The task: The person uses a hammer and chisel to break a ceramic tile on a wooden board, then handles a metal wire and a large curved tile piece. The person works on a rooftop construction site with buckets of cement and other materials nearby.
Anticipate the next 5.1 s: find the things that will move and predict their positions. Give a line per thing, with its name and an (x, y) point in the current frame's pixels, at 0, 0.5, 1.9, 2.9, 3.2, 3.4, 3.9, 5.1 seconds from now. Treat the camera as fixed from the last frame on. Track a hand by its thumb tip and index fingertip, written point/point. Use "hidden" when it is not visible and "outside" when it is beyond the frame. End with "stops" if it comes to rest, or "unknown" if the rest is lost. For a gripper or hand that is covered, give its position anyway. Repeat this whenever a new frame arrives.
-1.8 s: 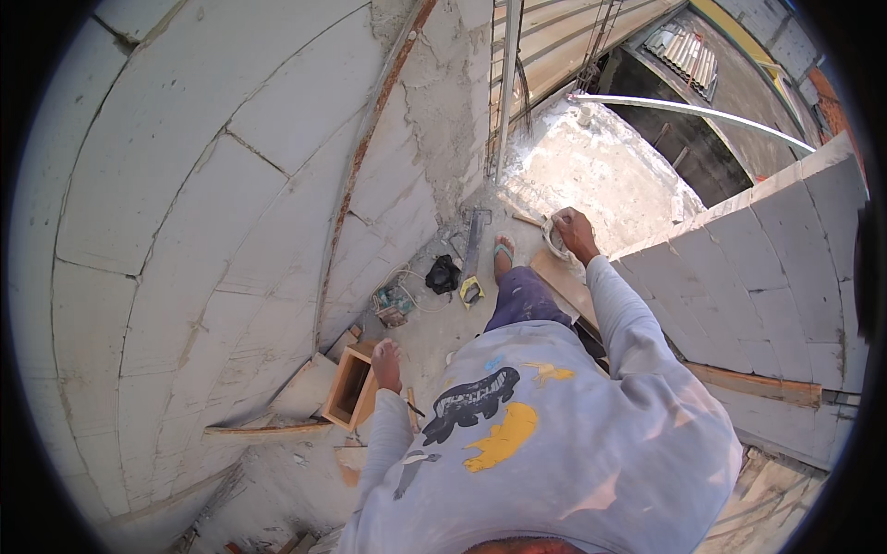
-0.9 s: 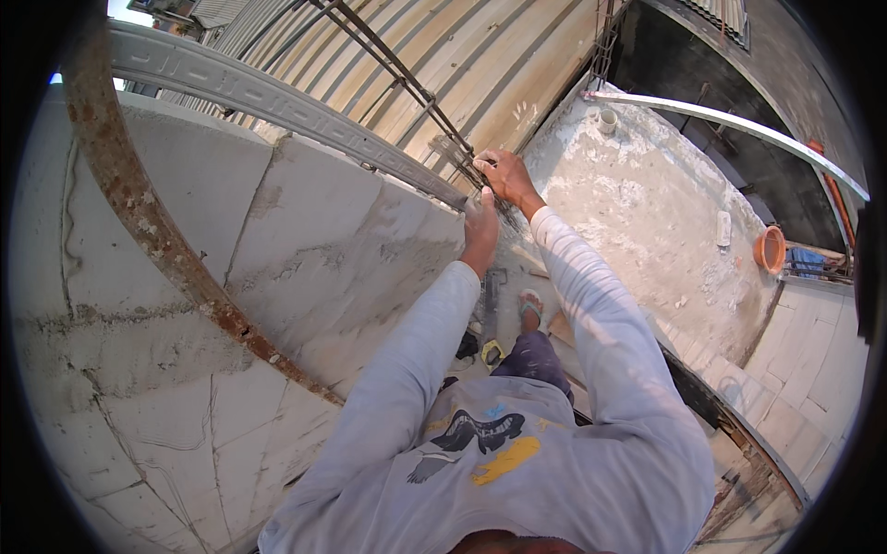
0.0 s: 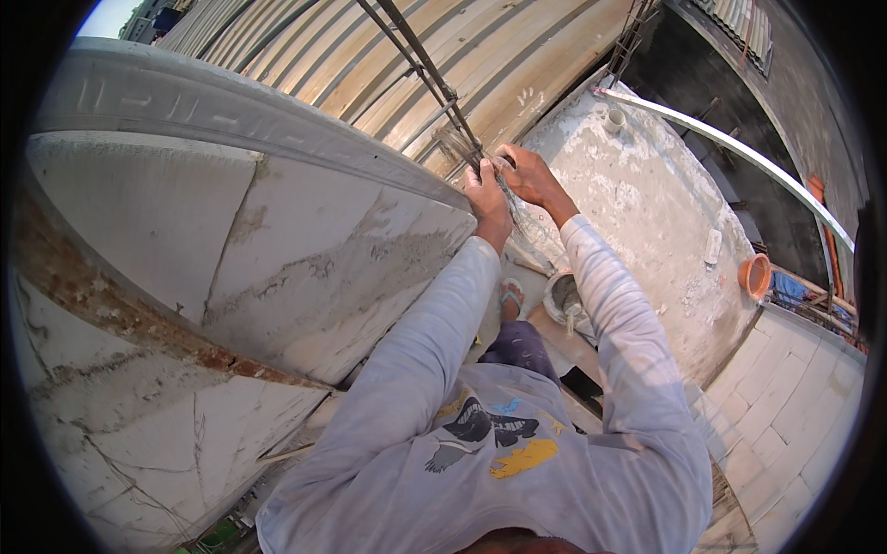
thin metal tie wire strands: hidden hidden hidden (662, 199) (628, 179) (605, 167) (543, 140) (518, 176)
left hand: (483, 160)/(488, 160) (487, 157)/(490, 158) (476, 161)/(459, 159) (479, 161)/(482, 162) (485, 159)/(491, 159) stops
right hand: (497, 160)/(499, 159) (504, 159)/(508, 169) (840, 228)/(834, 222) (726, 168)/(719, 186) (851, 294)/(844, 288) (817, 227)/(808, 212) (541, 137)/(539, 132) (513, 180)/(513, 174)

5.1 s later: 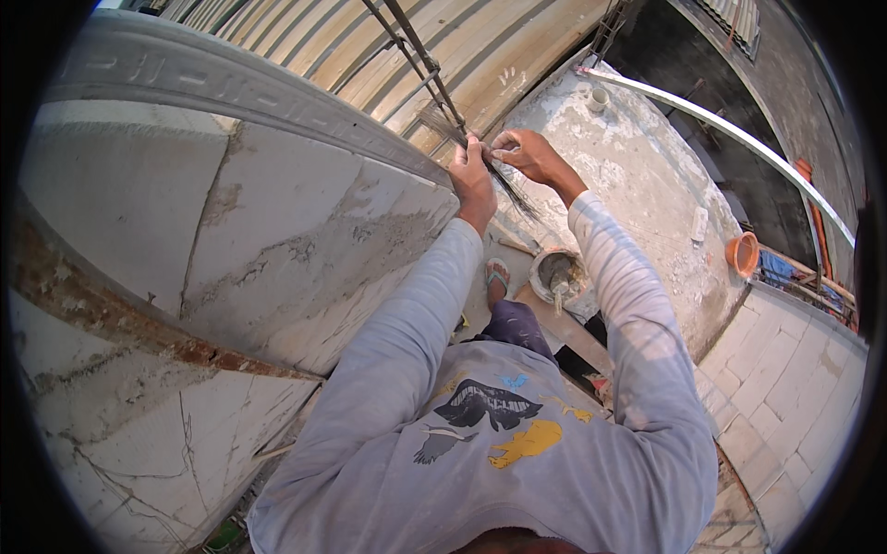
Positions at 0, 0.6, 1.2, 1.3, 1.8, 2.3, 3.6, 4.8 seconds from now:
thin metal tie wire strands: (502, 152) (500, 153) (502, 154) (502, 154) (503, 147) (559, 119) (600, 445) (506, 516)
left hand: (472, 137)/(479, 133) (475, 141)/(477, 132) (476, 144)/(478, 135) (476, 144)/(479, 136) (472, 138)/(485, 141) (469, 134)/(469, 138) (573, 442)/(586, 434) (547, 529)/(551, 524)
right hand: (496, 156)/(497, 150) (493, 153)/(498, 152) (497, 156)/(498, 155) (496, 156)/(498, 155) (505, 149)/(507, 147) (588, 142)/(591, 141) (581, 457)/(575, 441) (463, 513)/(470, 509)

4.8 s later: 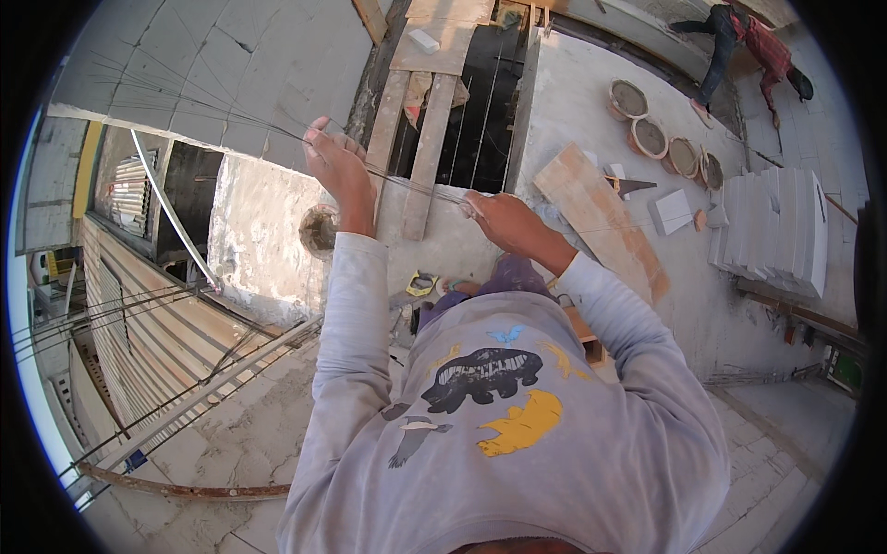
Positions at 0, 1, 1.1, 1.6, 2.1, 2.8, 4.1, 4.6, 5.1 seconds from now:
thin metal tie wire strands: (381, 175) (486, 159) (491, 193) (596, 103) (569, 135) (493, 153) (575, 153) stops
left hand: (314, 133)/(331, 122) (485, 168)/(493, 167) (459, 171)/(468, 170) (352, 213)/(349, 215) (430, 278)/(426, 280) (480, 110)/(489, 108) (563, 157)/(564, 160) (573, 154)/(574, 157) (578, 153)/(579, 156)
right hand: (472, 211)/(470, 202) (502, 165)/(498, 177) (504, 155)/(497, 170) (597, 84)/(587, 83) (570, 123)/(563, 118) (500, 172)/(498, 172) (604, 144)/(596, 137) (591, 150)/(587, 143) (588, 151)/(586, 141)

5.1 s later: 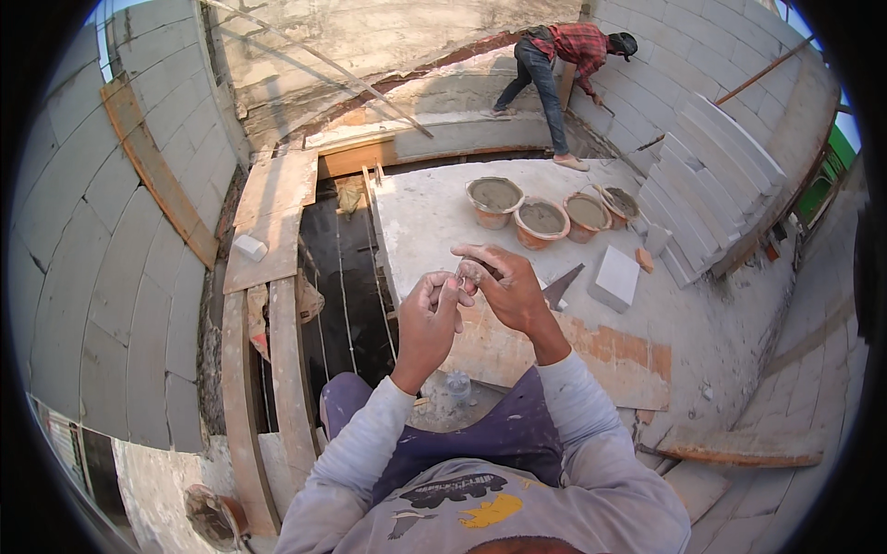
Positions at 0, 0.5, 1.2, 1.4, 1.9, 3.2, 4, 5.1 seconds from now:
thin metal tie wire strands: (459, 278) (457, 275) (407, 266) (402, 315) (412, 306) (332, 359) (381, 295) (403, 335)
left hand: (454, 279)/(461, 285) (452, 273)/(460, 281) (265, 206)/(269, 203) (288, 198)/(294, 198) (296, 191)/(299, 189) (204, 204)/(205, 206) (218, 203)/(224, 202) (304, 270)/(309, 268)
right hand: (470, 265)/(457, 249) (465, 259)/(457, 237) (520, 311)/(511, 304) (495, 370)/(490, 367) (510, 382)/(504, 378) (463, 438)/(455, 439) (526, 367)/(520, 367) (489, 370)/(481, 362)

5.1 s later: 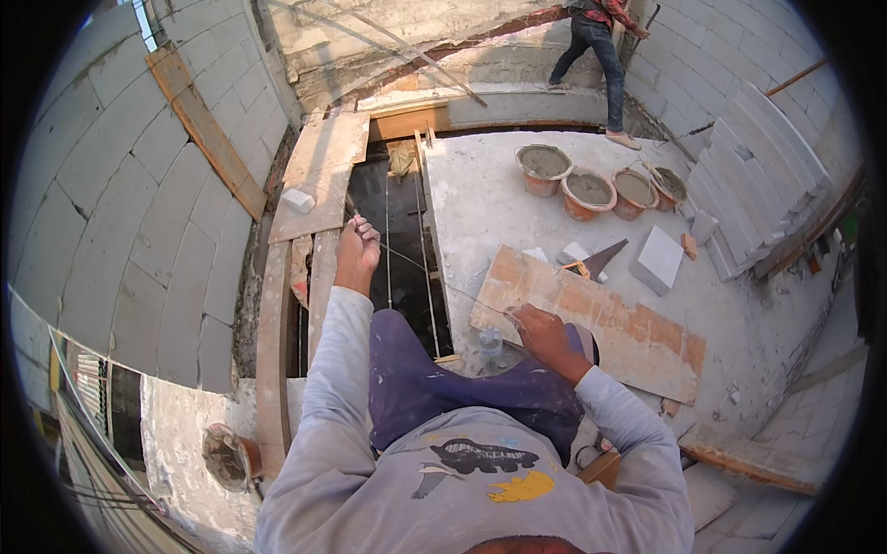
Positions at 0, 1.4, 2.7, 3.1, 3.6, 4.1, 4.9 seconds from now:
thin metal tie wire strands: (441, 281) (423, 274) (585, 327) (616, 381) (614, 372) (648, 342) hidden
long plywood board: (589, 319) (589, 319) (589, 319) (589, 319) (603, 329) (621, 316) (640, 101)
left hand: (352, 214)/(357, 212) (277, 174)/(279, 179) (574, 315)/(577, 330) (490, 291)/(490, 293) (461, 291)/(456, 294) (488, 273)/(482, 285) (608, 127)/(561, 77)
right hand: (521, 325)/(514, 316) (537, 333)/(533, 329) (601, 330)/(601, 320) (611, 372)/(604, 380) (609, 361)/(598, 371) (635, 335)/(627, 342) (605, 215)/(616, 204)

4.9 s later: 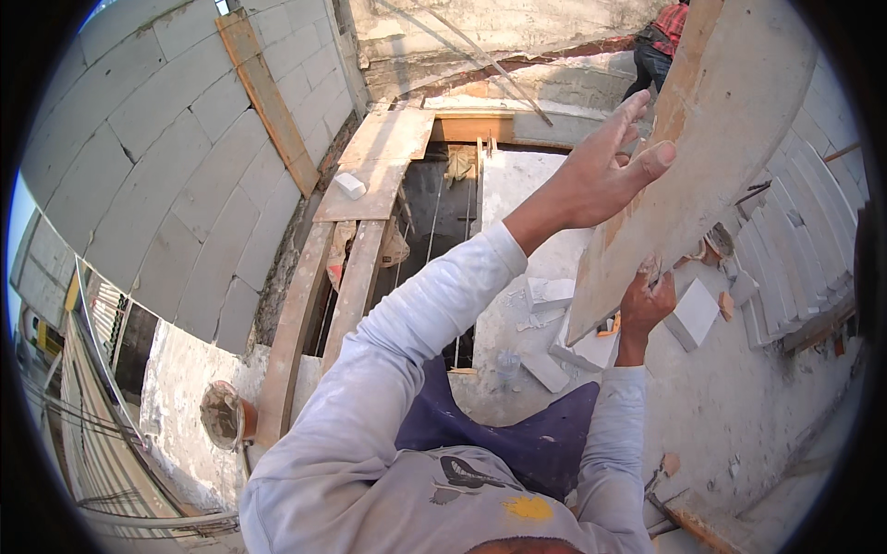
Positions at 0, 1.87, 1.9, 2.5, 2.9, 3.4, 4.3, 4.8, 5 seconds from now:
thin metal tie wire strands: hidden (665, 337) (657, 337) (605, 331) (592, 317) (583, 308) stops
long plywood board: (700, 145) (532, 171) (531, 171) (479, 162) (462, 181) (445, 200) stops
left hand: (665, 168)/(624, 107) (509, 128)/(511, 129) (504, 127)/(505, 129) (441, 141)/(445, 139) (396, 158)/(411, 156) (358, 176)/(377, 169) (361, 171)/(380, 160) stops
right hand: (646, 259)/(659, 249) (663, 355)/(671, 329) (657, 356)/(663, 332) (604, 339)/(605, 330) (593, 320)/(591, 313) (584, 312)/(584, 305) stops

